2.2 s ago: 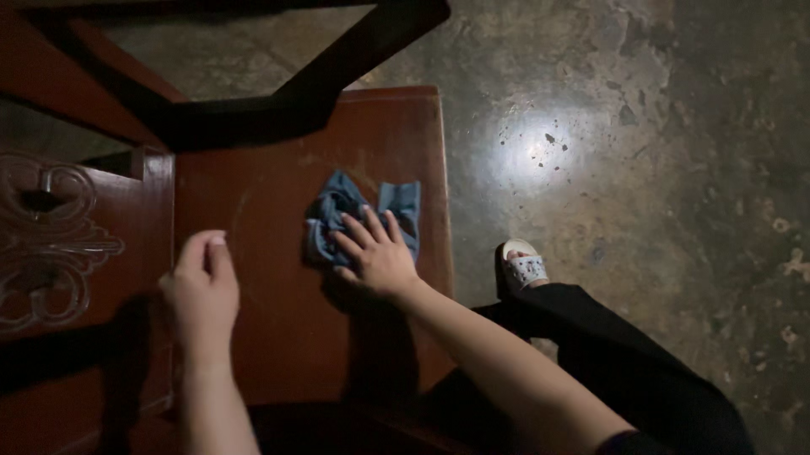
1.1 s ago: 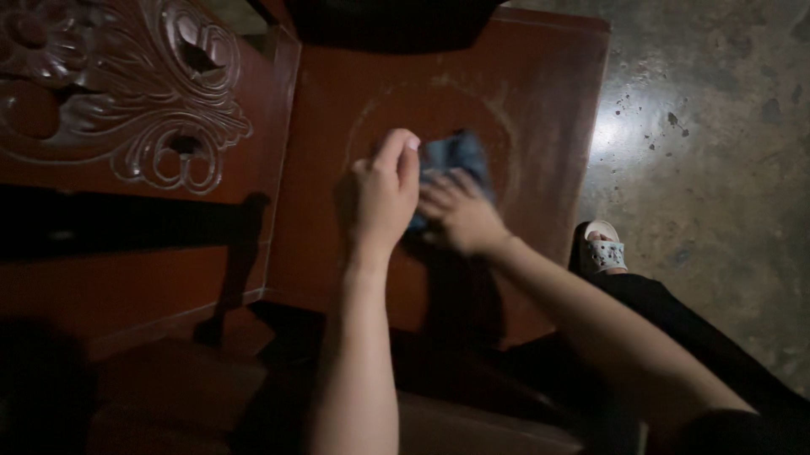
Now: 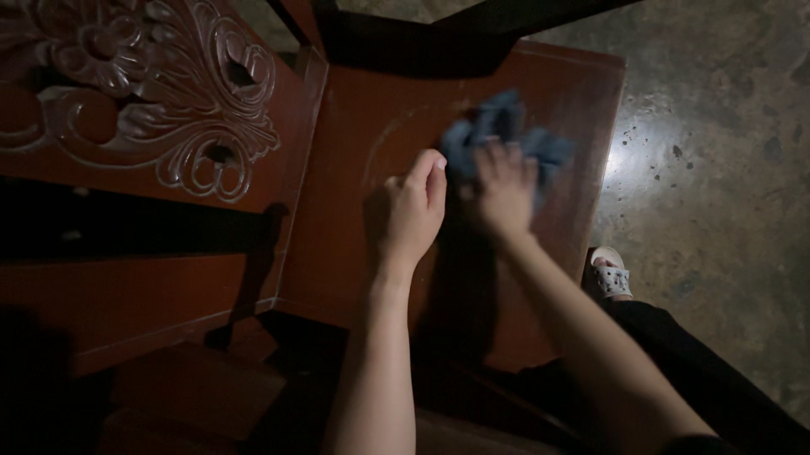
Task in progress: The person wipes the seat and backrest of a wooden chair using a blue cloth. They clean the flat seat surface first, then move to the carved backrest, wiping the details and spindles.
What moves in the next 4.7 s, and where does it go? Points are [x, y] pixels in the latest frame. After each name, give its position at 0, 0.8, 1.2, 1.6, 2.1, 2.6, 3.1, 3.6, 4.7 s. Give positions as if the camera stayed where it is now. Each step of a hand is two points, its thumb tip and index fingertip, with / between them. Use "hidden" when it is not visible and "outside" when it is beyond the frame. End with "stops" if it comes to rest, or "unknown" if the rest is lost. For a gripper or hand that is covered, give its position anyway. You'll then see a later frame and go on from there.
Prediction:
blue cloth: [502, 143] [558, 103] [477, 207] [514, 139] [499, 170] [481, 186] [484, 164] [534, 150] [481, 89]
left hand: [441, 158]/[441, 164] [413, 160]/[420, 164] [404, 155]/[391, 126] [422, 167]/[413, 131] [424, 148]/[418, 108] [437, 140]/[404, 89] [437, 143]/[414, 93] [435, 148]/[410, 98] [423, 141]/[390, 97]
right hand: [468, 187]/[482, 151] [512, 144]/[530, 105] [482, 258]/[466, 222] [480, 193]/[488, 151] [486, 227]/[483, 185] [467, 246]/[463, 202] [466, 222]/[465, 178] [500, 204]/[506, 163] [446, 123]/[457, 85]

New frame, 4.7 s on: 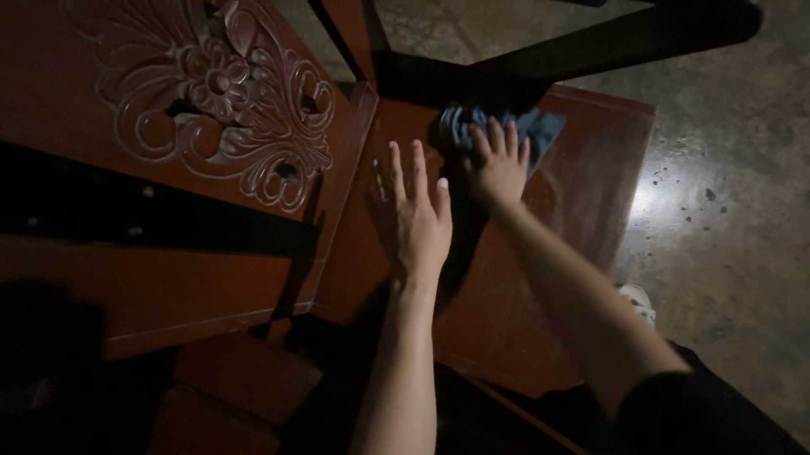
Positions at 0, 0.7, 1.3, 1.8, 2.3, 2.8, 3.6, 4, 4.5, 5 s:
blue cloth: [499, 130] [549, 215] [446, 193] [348, 272] [403, 142] [515, 122] [529, 226] [519, 218] [461, 200] [579, 210]
right hand: [464, 159]/[477, 125] [526, 261]/[527, 224] [408, 250]/[408, 219] [391, 308]/[370, 288] [405, 188]/[390, 159] [489, 151]/[494, 117] [511, 276]/[510, 236] [515, 259]/[509, 227] [430, 247]/[423, 215] [567, 237]/[552, 216]

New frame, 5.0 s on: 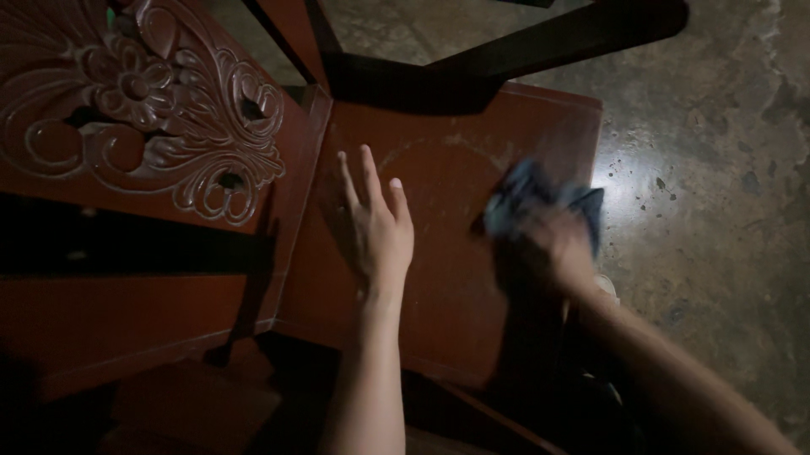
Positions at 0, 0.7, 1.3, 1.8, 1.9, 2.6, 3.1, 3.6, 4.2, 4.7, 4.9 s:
blue cloth: [540, 209] [362, 153] [389, 152] [349, 200] [352, 153] outside outside [372, 216] [424, 214] [375, 247] [376, 265]
left hand: [394, 179]/[360, 143] [387, 180]/[354, 149] [310, 218]/[294, 192] [286, 210]/[263, 180] [295, 212]/[274, 183] [325, 213]/[311, 176] [329, 207]/[320, 173] [323, 206]/[312, 172] stops
right hand: [530, 236]/[515, 216] [360, 209]/[351, 181] [365, 194]/[356, 165] [330, 257]/[313, 250] [350, 194]/[335, 183] [580, 32]/outside [382, 21]/outside [337, 259]/[330, 220] [417, 253]/[410, 224] [357, 305]/[344, 264] [369, 322]/[354, 290]

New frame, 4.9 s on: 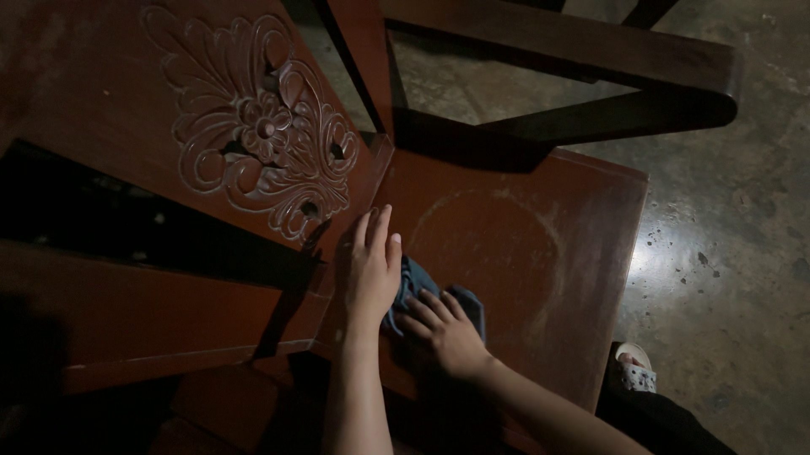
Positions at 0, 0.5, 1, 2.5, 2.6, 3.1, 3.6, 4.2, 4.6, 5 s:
blue cloth: [425, 292] [531, 271] [564, 213] [418, 261] [423, 281] [408, 236] [489, 186] [503, 188] [483, 188] [416, 275]
right hand: [413, 346]/[402, 313] [520, 307]/[517, 278] [529, 235]/[544, 211] [387, 299]/[382, 269] [382, 318]/[375, 292] [373, 266]/[369, 248] [466, 204]/[473, 177] [476, 202]/[486, 177] [460, 208]/[466, 179] [366, 307]/[363, 271]

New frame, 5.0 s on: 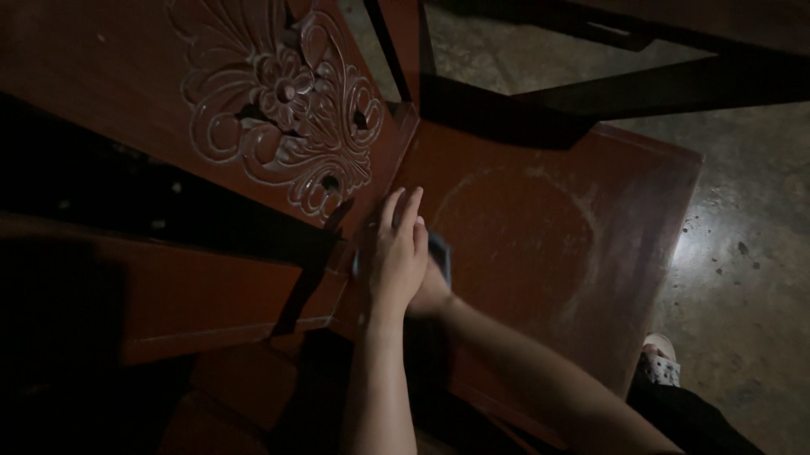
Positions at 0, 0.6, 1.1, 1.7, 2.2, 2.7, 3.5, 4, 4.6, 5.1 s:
blue cloth: [434, 253] [624, 240] [453, 167] [495, 154] [538, 259] [634, 113] [489, 206] [546, 278] [509, 269] [753, 63]
left hand: [418, 220]/[416, 188] [422, 215]/[419, 184] [426, 218]/[424, 185] [427, 217]/[424, 187] [428, 211]/[427, 183] [425, 213]/[426, 187] [421, 209]/[422, 182] [432, 214]/[431, 186] [474, 243]/[478, 216] [677, 150]/[689, 103]
right hand: [382, 283]/[380, 246] [592, 268]/[602, 235] [433, 207]/[436, 175] [464, 176]/[476, 146] [562, 301]/[538, 270] [651, 147]/[663, 118] [487, 234]/[480, 192] [578, 319]/[550, 293] [535, 309]/[515, 290] [746, 110]/[755, 71]

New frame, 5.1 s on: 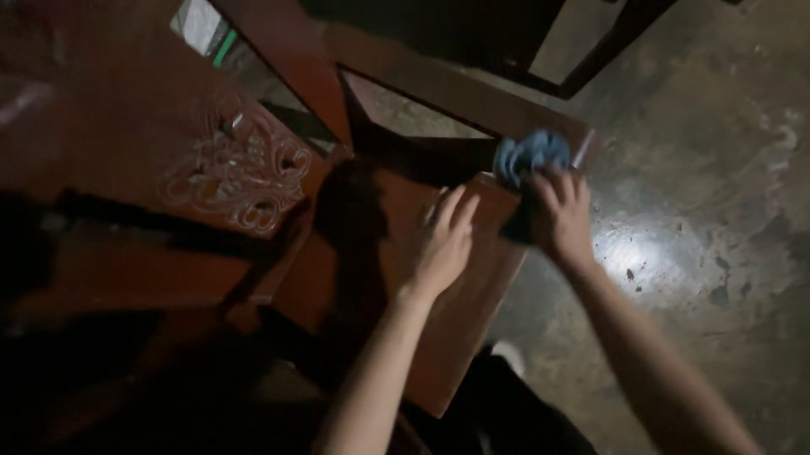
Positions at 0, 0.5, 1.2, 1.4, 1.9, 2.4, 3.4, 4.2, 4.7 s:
blue cloth: [532, 167] [510, 132] [496, 132] [495, 132] [475, 113] [386, 79] [379, 78] [433, 95] [507, 122]
left hand: [469, 227]/[473, 196] [521, 192]/[528, 137] [503, 175]/[505, 135] [503, 174]/[502, 136] [484, 149]/[479, 114] [403, 106]/[389, 77] [401, 104]/[384, 85] [457, 122]/[435, 100] [531, 139]/[512, 114]
right hand: [531, 198]/[529, 174] [520, 188]/[517, 150] [513, 191]/[505, 150] [516, 184]/[503, 150] [495, 163]/[480, 128] [415, 130]/[400, 94] [399, 127]/[386, 88] [452, 159]/[444, 112] [534, 183]/[523, 137]

